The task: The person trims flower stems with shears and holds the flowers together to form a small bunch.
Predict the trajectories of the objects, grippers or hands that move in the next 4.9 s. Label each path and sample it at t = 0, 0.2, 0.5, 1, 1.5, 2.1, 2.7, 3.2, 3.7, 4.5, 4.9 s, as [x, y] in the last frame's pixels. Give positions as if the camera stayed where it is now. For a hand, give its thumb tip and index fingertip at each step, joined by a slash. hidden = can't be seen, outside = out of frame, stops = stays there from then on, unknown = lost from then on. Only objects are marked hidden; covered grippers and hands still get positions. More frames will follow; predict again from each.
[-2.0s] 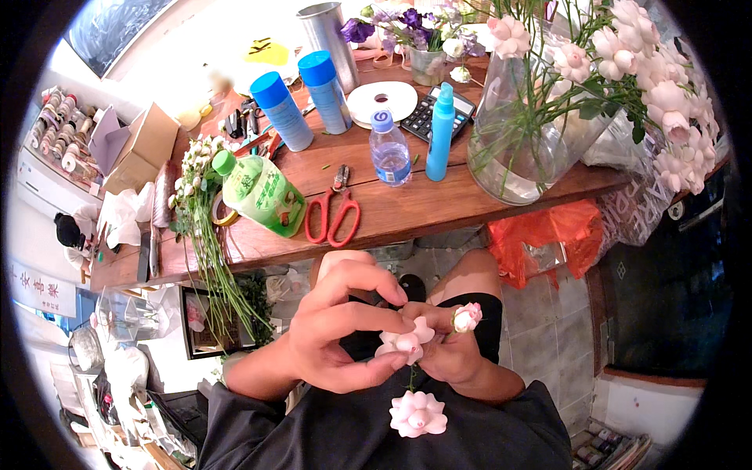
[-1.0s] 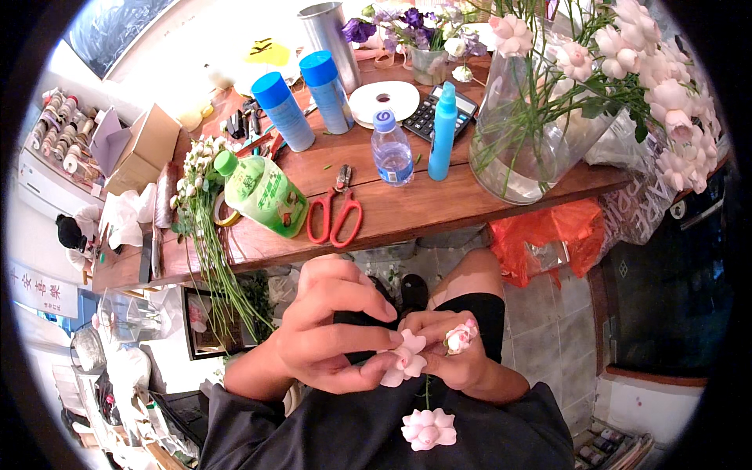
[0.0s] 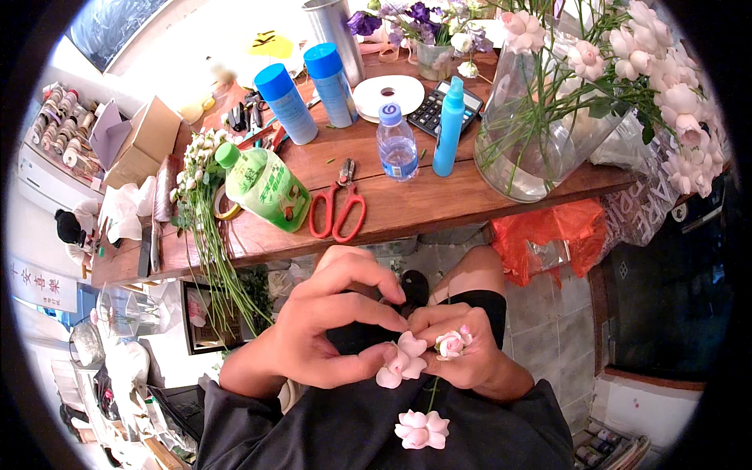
pale pink spray rose stem: [419, 367] [417, 366] [419, 361] [424, 362] [429, 365] [434, 377] [439, 399] [431, 387] [426, 360] stops
left hand: [389, 345]/[399, 326] [390, 344]/[404, 324] [393, 339]/[406, 321] [400, 340]/[409, 319] [393, 331]/[400, 307] [398, 327]/[403, 306] [394, 343]/[399, 327] [391, 336]/[398, 322] [389, 388]/[393, 340] [391, 352]/[402, 335] [399, 351]/[405, 331]
right hand: [409, 365]/[415, 354] [410, 365]/[409, 352] [410, 356]/[416, 348] [413, 355]/[425, 351] [415, 362]/[419, 352] [427, 361]/[417, 366] [437, 405]/[430, 393] [427, 384]/[428, 374] [412, 379]/[423, 357] [414, 371]/[430, 356] [408, 376]/[422, 356]

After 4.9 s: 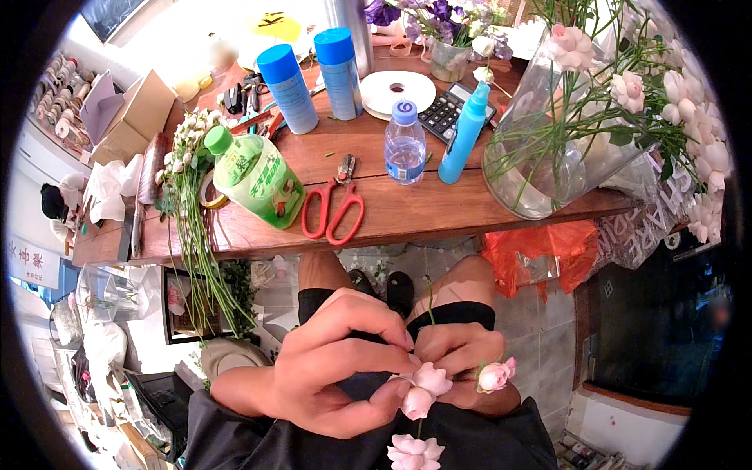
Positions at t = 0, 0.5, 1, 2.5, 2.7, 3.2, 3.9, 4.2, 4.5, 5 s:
pale pink spray rose stem: [430, 394] [427, 398] [426, 393] [431, 389] [430, 386] [430, 382] [432, 358] [432, 351] [433, 354] [437, 355]
left hand: [401, 380]/[412, 363] [407, 376]/[416, 353] [413, 381]/[426, 354] [406, 374]/[417, 337] [409, 378]/[418, 338] [393, 375]/[393, 325] [384, 428]/[403, 365] [373, 439]/[411, 361] [377, 437]/[416, 358] [374, 439]/[419, 362]
right hand: [405, 401]/[421, 381] [415, 398]/[417, 384] [415, 395]/[416, 380] [416, 389]/[416, 372] [418, 384]/[413, 367] [416, 383]/[418, 368] [422, 353]/[427, 344] [418, 349]/[432, 343] [420, 354]/[431, 348] [425, 354]/[432, 339]

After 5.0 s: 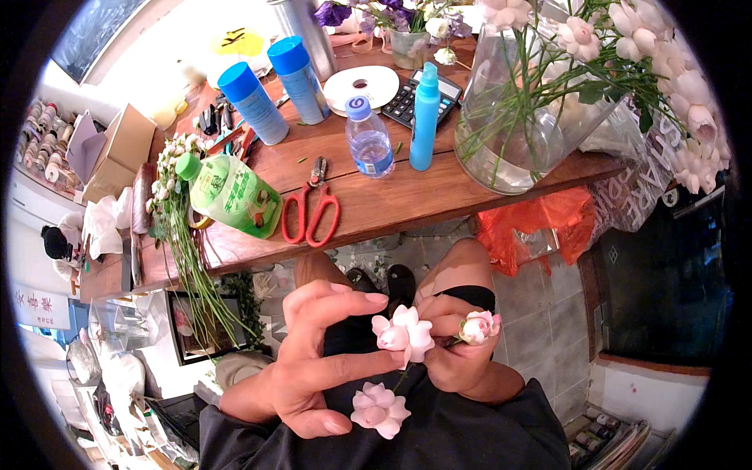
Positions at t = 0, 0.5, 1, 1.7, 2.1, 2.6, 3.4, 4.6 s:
left hand: [349, 431]/[393, 353] [357, 432]/[401, 355] [355, 435]/[405, 354] [343, 430]/[394, 352] [352, 432]/[395, 357] [344, 437]/[391, 361] [365, 431]/[404, 353] [375, 378]/[382, 350]
right hand: [404, 345]/[410, 329] [407, 338]/[411, 327] [406, 342]/[413, 336] [404, 346]/[411, 336] [408, 346]/[411, 332] [413, 342]/[410, 334] [408, 343]/[403, 335] [411, 344]/[400, 342]

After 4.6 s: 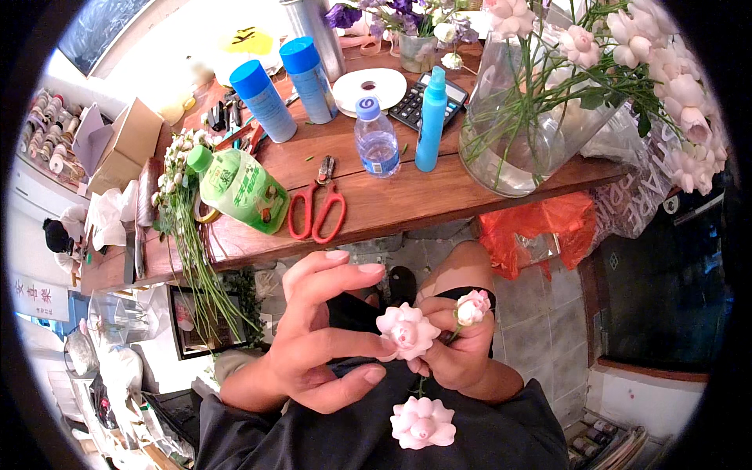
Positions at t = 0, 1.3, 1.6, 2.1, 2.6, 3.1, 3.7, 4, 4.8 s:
pale pink spray rose stem: [418, 342] [412, 342] [413, 343] [413, 340] [412, 342] [416, 346] [414, 365] [406, 375] [390, 285]
left hand: [379, 369]/[387, 340] [375, 368]/[385, 334] [376, 378]/[396, 345] [372, 374]/[397, 354] [381, 373]/[406, 362] [370, 380]/[396, 368] [389, 342]/[394, 299] [412, 370]/[424, 331] [403, 321]/[400, 290]
right hand: [414, 337]/[403, 335] [406, 342]/[402, 334] [406, 344]/[405, 336] [408, 341]/[409, 334] [407, 341]/[408, 334] [405, 346]/[408, 336] [399, 371]/[400, 341] [398, 389]/[398, 353] [382, 321]/[378, 301]

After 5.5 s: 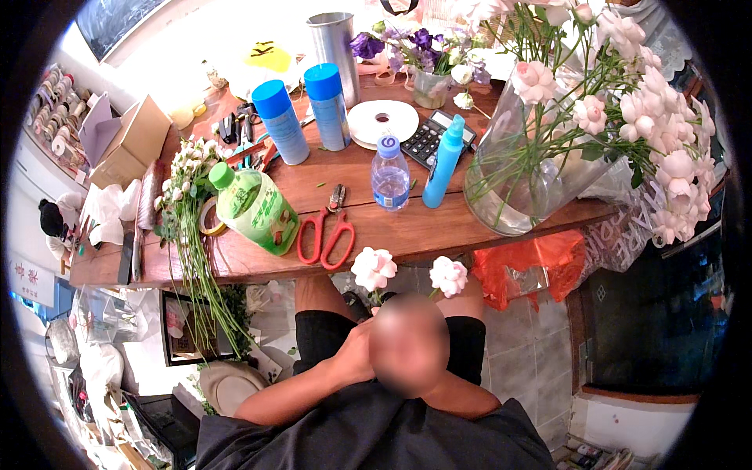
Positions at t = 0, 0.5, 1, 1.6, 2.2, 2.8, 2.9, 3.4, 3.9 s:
pale pink spray rose stem: [397, 289] [407, 295] [411, 289] [421, 311] [407, 314] [412, 321] stops
left hand: [401, 352]/[405, 329] [404, 354]/[410, 329] [388, 338]/[392, 322] [391, 345]/[384, 340] [388, 344]/[380, 341] [399, 351]/[400, 331] [400, 352]/[402, 337] [404, 365]/[400, 346] [405, 360]/[397, 355]
right hand: [384, 322]/[388, 311] [385, 331]/[384, 319] [388, 335]/[392, 322] [397, 336]/[401, 325] [398, 339]/[393, 331] [408, 350]/[398, 340] [409, 350]/[398, 340] [413, 363]/[404, 347] [405, 355]/[404, 349]

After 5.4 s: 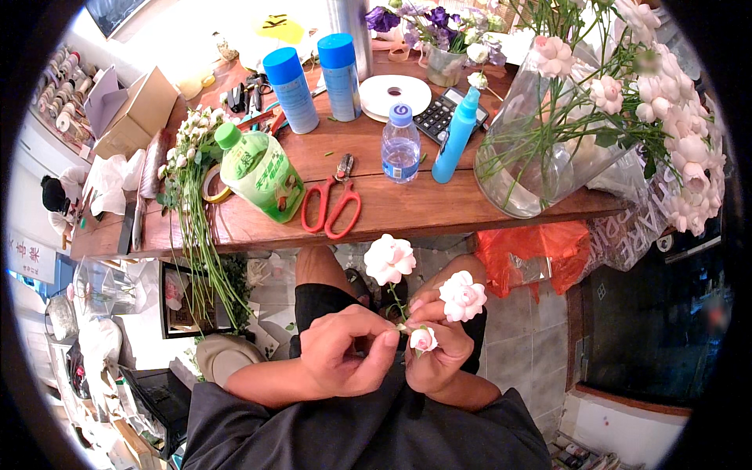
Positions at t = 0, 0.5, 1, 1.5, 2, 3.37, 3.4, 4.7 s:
pale pink spray rose stem: [419, 303] [424, 301] [423, 307] [425, 338] [427, 335] [425, 314] stops
left hand: [395, 335]/[387, 330] [405, 348]/[410, 357] [390, 367]/[381, 340] [407, 425]/[412, 386] [398, 423]/[409, 373] [395, 360]/[400, 331] [395, 361]/[400, 331] [405, 363]/[406, 372]
right hand: [406, 333]/[405, 327] [394, 340]/[399, 323] [403, 345]/[399, 341] [415, 403]/[414, 400] [406, 410]/[407, 402] [399, 369]/[394, 355] [399, 369]/[395, 355] [399, 343]/[396, 336]

